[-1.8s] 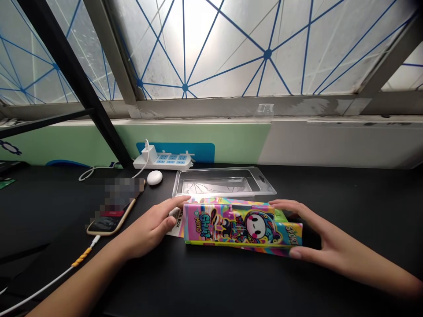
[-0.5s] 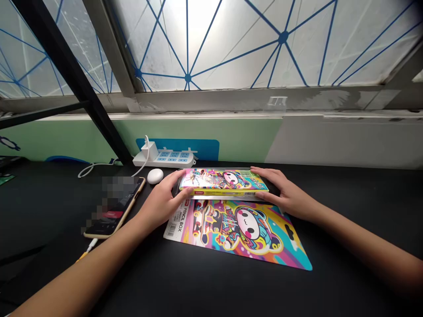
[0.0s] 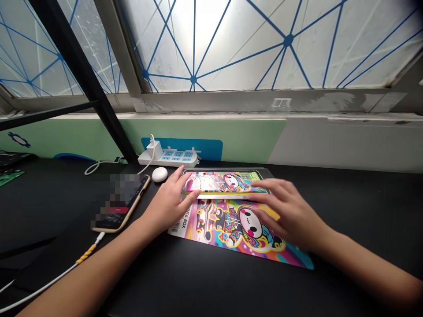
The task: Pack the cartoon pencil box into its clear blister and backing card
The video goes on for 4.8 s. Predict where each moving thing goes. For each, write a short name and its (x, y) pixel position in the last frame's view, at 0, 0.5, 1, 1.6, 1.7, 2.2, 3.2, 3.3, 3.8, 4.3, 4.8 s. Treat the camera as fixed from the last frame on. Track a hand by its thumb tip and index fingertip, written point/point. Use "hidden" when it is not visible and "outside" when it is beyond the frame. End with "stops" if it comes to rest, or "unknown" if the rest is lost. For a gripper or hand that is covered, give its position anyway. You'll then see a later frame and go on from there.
cartoon pencil box: (225, 183) (225, 184) (213, 184) (214, 205) (213, 206) (210, 211) (210, 210) (208, 210) (217, 216) (241, 216) (234, 216)
clear plastic blister: (229, 183) (230, 185) (218, 184) (218, 207) (217, 208) (214, 212) (214, 212) (212, 212) (218, 218) (243, 218) (234, 218)
colorful printed backing card: (237, 229) (240, 242) (245, 256) (298, 232) (304, 231) (308, 240) (327, 233) (326, 233) (292, 241) (312, 230) (300, 225)
left hand: (198, 190)/(192, 173) (225, 201)/(221, 179) (218, 194)/(214, 178) (222, 201)/(215, 202) (223, 206)/(215, 205) (223, 211)/(220, 196) (224, 212)/(222, 195) (224, 212)/(222, 195) (244, 223)/(238, 202) (219, 188)/(222, 182) (173, 165)/(198, 172)
right hand: (254, 211)/(247, 201) (245, 292)/(228, 247) (241, 229)/(246, 223) (277, 199)/(298, 210) (280, 198)/(300, 208) (274, 210)/(285, 217) (291, 209)/(310, 212) (290, 208)/(309, 211) (258, 204)/(265, 212) (276, 201)/(283, 207) (261, 198)/(268, 201)

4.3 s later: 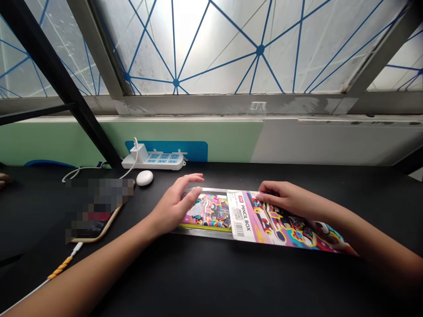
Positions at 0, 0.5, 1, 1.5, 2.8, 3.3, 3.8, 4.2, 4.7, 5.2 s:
cartoon pencil box: (221, 213) (213, 214) (193, 211) (195, 210) hidden hidden hidden hidden (207, 191) (210, 197)
clear plastic blister: (223, 215) (213, 216) (194, 213) (196, 211) (167, 213) hidden hidden hidden (209, 190) (213, 198)
colorful printed backing card: (288, 222) (276, 218) (258, 212) (266, 212) (236, 208) (227, 207) (225, 208) (223, 196) (207, 204) (214, 216)
left hand: (200, 188)/(204, 182) (153, 167)/(180, 173) (164, 164)/(180, 173) (167, 162)/(179, 174) (150, 162)/(175, 169) (178, 193)/(181, 176) (181, 188)/(181, 174) (172, 168)/(181, 170) (164, 167)/(172, 189) (204, 211)/(204, 183)
right hand: (254, 197)/(262, 202) (242, 195)/(249, 198) (219, 195)/(235, 195) (220, 190)/(220, 194) (187, 196)/(189, 186) (233, 188)/(234, 184) (243, 187)/(247, 191) (246, 185)/(254, 183) (245, 203)/(244, 206) (237, 217)/(236, 218)

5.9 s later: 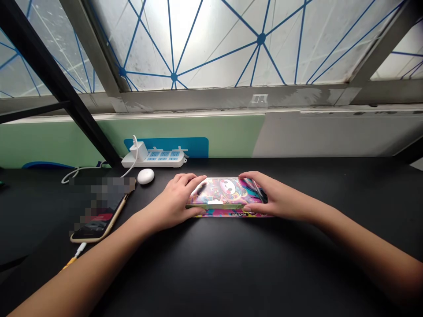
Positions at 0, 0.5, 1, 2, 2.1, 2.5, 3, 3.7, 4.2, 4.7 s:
cartoon pencil box: (222, 192) (222, 191) (225, 192) (227, 196) (228, 196) (230, 198) (232, 195) hidden hidden hidden
clear plastic blister: (225, 193) (224, 192) (227, 193) (230, 197) (231, 197) (233, 199) (234, 196) hidden hidden hidden
colorful printed backing card: (223, 212) (225, 211) (227, 211) (231, 216) (231, 216) (231, 176) (233, 175) (227, 190) stops
left hand: (204, 209)/(208, 179) (204, 204)/(215, 184) (206, 203)/(219, 183) (212, 209)/(217, 181) (212, 210)/(218, 181) (215, 215)/(219, 179) (213, 209)/(223, 181) (214, 209)/(214, 196) (211, 207)/(204, 176) (210, 209)/(201, 176)
right hand: (245, 208)/(240, 180) (234, 202)/(236, 174) (243, 193)/(239, 175) (241, 199)/(245, 178) (241, 199)/(246, 178) (240, 200)/(247, 181) (241, 203)/(242, 177) (233, 213)/(224, 203) (230, 226)/(219, 194) (240, 234)/(226, 195)

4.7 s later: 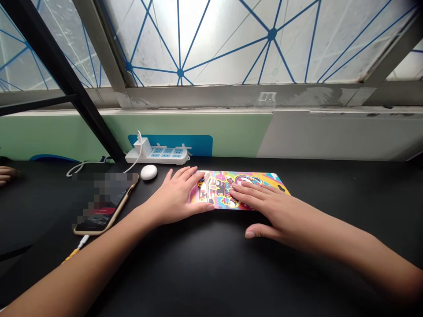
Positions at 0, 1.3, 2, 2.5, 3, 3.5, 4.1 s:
cartoon pencil box: hidden (218, 190) (212, 186) (204, 183) (222, 178) stops
clear plastic blister: hidden (217, 190) (213, 187) (203, 186) (222, 180) stops
colorful printed backing card: (233, 190) (287, 191) (286, 194) (321, 187) (248, 258) (231, 224) (231, 218)
left hand: (213, 207)/(205, 174) (209, 206)/(214, 183) (198, 197)/(207, 178) (191, 187)/(193, 176) (206, 189)/(207, 171) (195, 191)/(205, 177) (201, 187)/(205, 175)
right hand: (243, 233)/(230, 194) (244, 217)/(238, 185) (249, 205)/(232, 185) (288, 193)/(259, 179) (198, 298)/(186, 252) (192, 249)/(186, 215) (198, 244)/(189, 211)

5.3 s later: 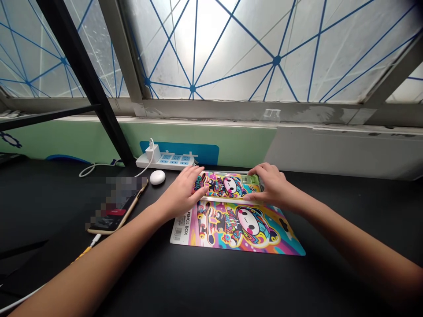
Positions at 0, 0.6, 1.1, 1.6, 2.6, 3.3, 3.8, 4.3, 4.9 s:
cartoon pencil box: (227, 186) (226, 184) (229, 240) (234, 232) (239, 231) (232, 225) (235, 229) (229, 228) (228, 228)
left hand: (207, 187)/(205, 170) (199, 185)/(205, 174) (179, 241)/(206, 242) (179, 246)/(192, 210) (183, 238)/(184, 196) (180, 222)/(188, 216) (187, 230)/(186, 209) (187, 252)/(184, 194) (187, 250)/(190, 204)
right hand: (243, 196)/(248, 178) (250, 184)/(245, 177) (280, 255)/(259, 255) (276, 254)/(260, 219) (285, 207)/(284, 219) (283, 232)/(274, 226) (274, 220)/(286, 232) (226, 229)/(227, 212) (229, 209)/(227, 209)

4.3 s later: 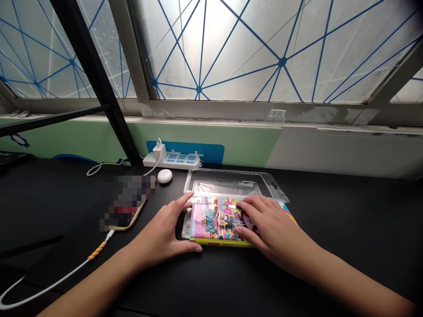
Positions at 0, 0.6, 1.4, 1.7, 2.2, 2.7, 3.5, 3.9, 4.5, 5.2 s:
cartoon pencil box: (238, 225) (238, 224) (243, 226) (244, 222) (243, 225) (230, 172) (233, 184) (234, 185) (215, 184) (214, 185)
clear plastic blister: (235, 185) (235, 185) (235, 185) (235, 185) (235, 185) (235, 185) (239, 185) (240, 187) (219, 185) (219, 186)
colorful printed backing card: (187, 225) (187, 225) (187, 225) (187, 225) (187, 225) (187, 225) (246, 222) (246, 222) (249, 238) (258, 258)
left hand: (198, 248)/(193, 192) (198, 246)/(199, 202) (195, 237)/(198, 201) (189, 219)/(197, 201) (196, 240)/(198, 199) (210, 181)/(193, 154) (215, 202)/(212, 177) (225, 195)/(220, 177) (215, 189)/(206, 173) (211, 190)/(204, 177)
right hand: (236, 226)/(236, 209) (239, 206)/(237, 206) (296, 291)/(270, 222) (296, 241)/(283, 217) (286, 250)/(277, 209) (261, 191)/(261, 173) (243, 252)/(228, 224) (240, 284)/(221, 220) (242, 270)/(236, 248) (245, 224)/(256, 223)

